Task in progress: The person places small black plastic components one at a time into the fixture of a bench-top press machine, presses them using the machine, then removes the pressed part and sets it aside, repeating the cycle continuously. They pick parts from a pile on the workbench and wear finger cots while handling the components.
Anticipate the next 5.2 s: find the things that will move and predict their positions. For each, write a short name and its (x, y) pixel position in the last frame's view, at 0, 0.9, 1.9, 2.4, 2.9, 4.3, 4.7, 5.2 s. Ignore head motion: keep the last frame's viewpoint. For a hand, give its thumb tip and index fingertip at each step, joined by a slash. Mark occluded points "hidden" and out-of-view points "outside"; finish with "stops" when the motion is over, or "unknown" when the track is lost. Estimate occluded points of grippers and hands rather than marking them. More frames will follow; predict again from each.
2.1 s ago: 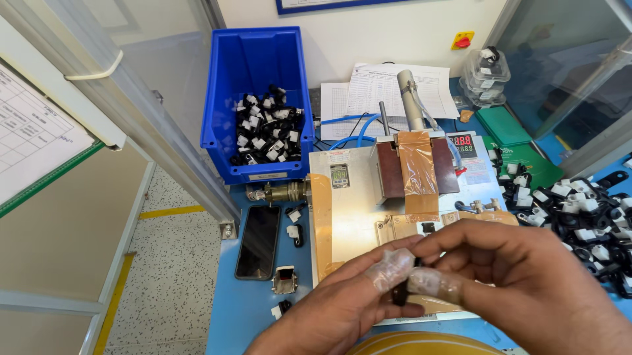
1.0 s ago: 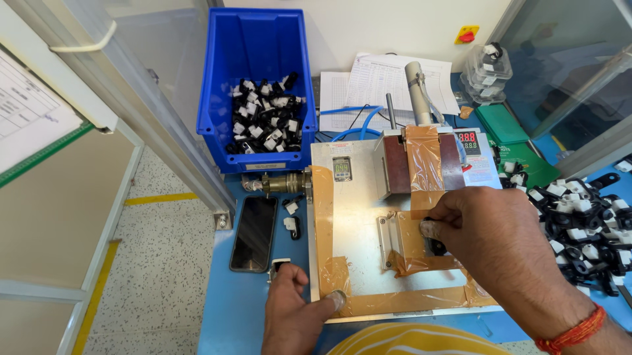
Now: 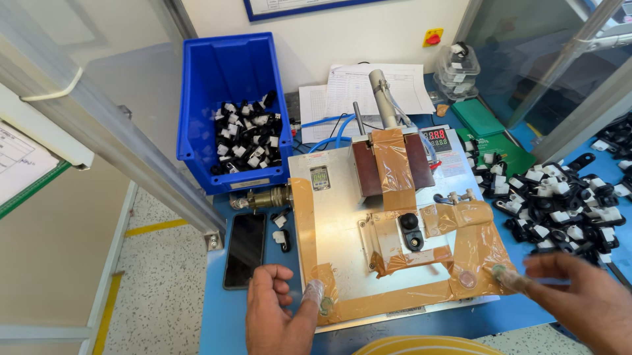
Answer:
black plastic switch with white connector: hidden hidden hidden hidden hidden (543, 277) (543, 262) (500, 301)
left hand: (323, 286)/(290, 273) (368, 276)/(332, 257) (410, 236)/(363, 208) (411, 225)/(363, 193) (410, 226)/(372, 187) (431, 225)/(415, 204) (410, 248)/(394, 222) (418, 233)/(408, 216)
right hand: (512, 273)/(525, 265) (491, 275)/(515, 280) (518, 267)/(520, 274) (519, 281)/(524, 289) (498, 230)/(500, 234) (524, 280)/(525, 279) (504, 278)/(530, 257) (514, 303)/(499, 285)

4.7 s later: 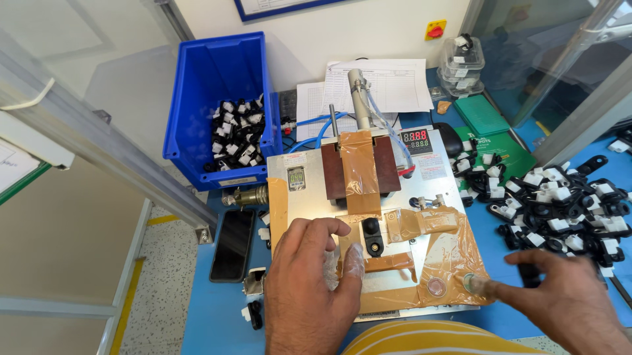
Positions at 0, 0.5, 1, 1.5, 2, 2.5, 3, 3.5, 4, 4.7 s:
black plastic switch with white connector: (372, 237) (375, 236) (377, 233) (261, 283) hidden hidden hidden hidden hidden hidden
black plastic switch with white connector: (528, 273) (475, 312) (470, 290) (372, 240) stops
left hand: (357, 255)/(344, 228) (373, 239)/(366, 222) (368, 228)/(360, 208) (249, 275)/(239, 261) (166, 107)/(141, 92) (293, 268)/(279, 242) (338, 264)/(322, 231) (351, 263)/(332, 236) (293, 303)/(264, 306) (297, 306)/(262, 303)
right hand: (484, 288)/(518, 267) (486, 315)/(477, 295) (477, 285)/(481, 267) (361, 228)/(370, 220) (486, 291)/(512, 289) (492, 289)/(513, 293) (479, 288)/(505, 288) (473, 286)/(501, 286) (472, 295)/(501, 282) (456, 294)/(504, 279)

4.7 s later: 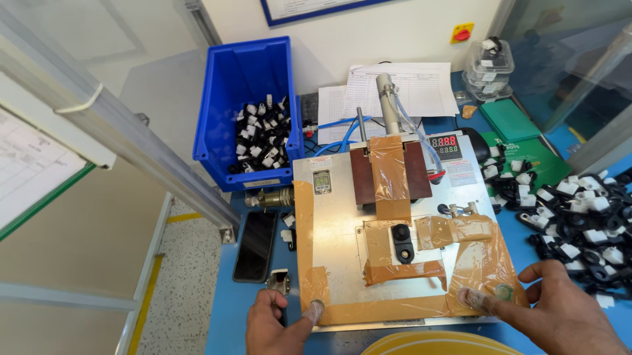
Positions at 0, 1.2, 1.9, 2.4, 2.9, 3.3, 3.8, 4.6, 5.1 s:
left hand: (320, 308)/(286, 304) (324, 307)/(287, 293) (325, 309)/(292, 290) (325, 309)/(294, 293) (326, 312)/(294, 294) (326, 312)/(293, 295) (326, 314)/(294, 303) (317, 305)/(288, 284) (325, 290)/(294, 266)
right hand: (484, 303)/(535, 291) (479, 302)/(552, 288) (487, 307)/(550, 288) (485, 307)/(552, 287) (414, 257)/(444, 245) (407, 260)/(427, 251) (420, 258)/(436, 254) (408, 259)/(440, 261) (526, 300)/(539, 307)

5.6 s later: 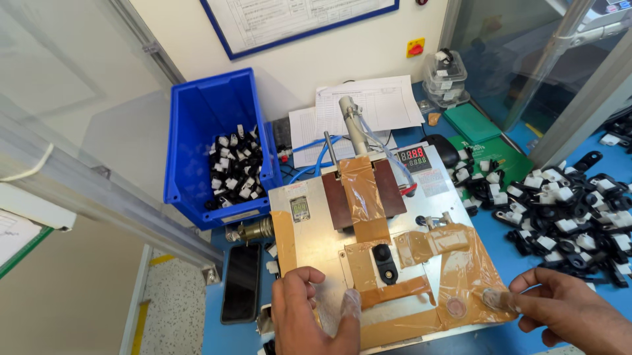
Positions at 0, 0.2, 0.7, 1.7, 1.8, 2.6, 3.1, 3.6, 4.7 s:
black plastic switch with white connector: (384, 264) (384, 264) (384, 264) (384, 264) (384, 264) (384, 262) (449, 291) outside (404, 273)
left hand: (353, 297)/(317, 275) (357, 296)/(319, 272) (370, 293)/(332, 270) (342, 326)/(303, 321) (332, 335)/(293, 332) (304, 341)/(272, 324) (310, 341)/(279, 319) (308, 326)/(282, 315) (322, 341)/(295, 308)
right hand: (500, 296)/(519, 297) (499, 295)/(517, 296) (490, 299)/(512, 299) (512, 335)/(457, 287) (515, 344)/(454, 291) (383, 267)/(384, 244) (457, 295)/(463, 282) outside/(463, 299) (409, 273)/(413, 254)

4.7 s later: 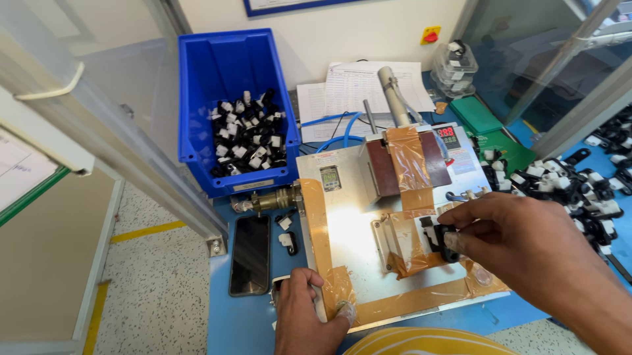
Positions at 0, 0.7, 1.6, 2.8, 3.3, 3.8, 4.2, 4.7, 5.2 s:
black plastic switch with white connector: (444, 243) (431, 232) stops
left hand: (348, 311)/(318, 279) (347, 311)/(311, 283) (346, 294)/(308, 269) (414, 265)/(369, 246) (429, 264)/(383, 249) (430, 230)/(379, 213) (422, 226)/(369, 208) (419, 229)/(374, 204) (423, 230)/(383, 200)
right hand: (456, 242)/(455, 225) (425, 227)/(429, 213) (425, 231)/(422, 213) (491, 272)/(505, 268) (482, 271)/(498, 266) (516, 257)/(527, 259) (515, 265)/(529, 271) (489, 211)/(485, 198) (468, 177)/(448, 168)

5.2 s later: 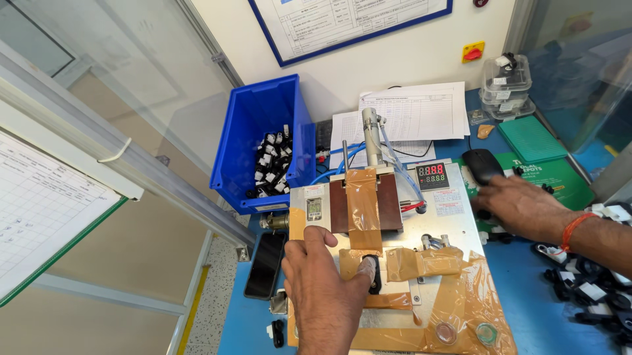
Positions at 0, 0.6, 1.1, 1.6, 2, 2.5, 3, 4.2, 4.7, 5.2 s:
black plastic switch with white connector: (372, 274) (372, 274) (372, 274) (374, 275) (365, 272) (274, 307) hidden hidden hidden hidden
black plastic switch with white connector: hidden outside (545, 332) outside (472, 335) (377, 278) (405, 286) (376, 276) (374, 277) (381, 276)
left hand: (368, 271)/(330, 238) (371, 268)/(354, 247) (361, 288)/(351, 267) (368, 277)/(364, 263) (361, 268)/(358, 251) (271, 306)/(264, 288) (242, 143)/(224, 133) (321, 334)/(294, 327) (309, 315)/(286, 306) (302, 303)/(285, 286)
right hand: (497, 216)/(475, 204) (534, 350)/(538, 342) (511, 338)/(538, 331) outside/(551, 351) (480, 337)/(492, 318) (375, 272)/(390, 264) (397, 289)/(423, 273) (368, 269)/(381, 259) (366, 271)/(378, 259) (378, 275)/(397, 265)

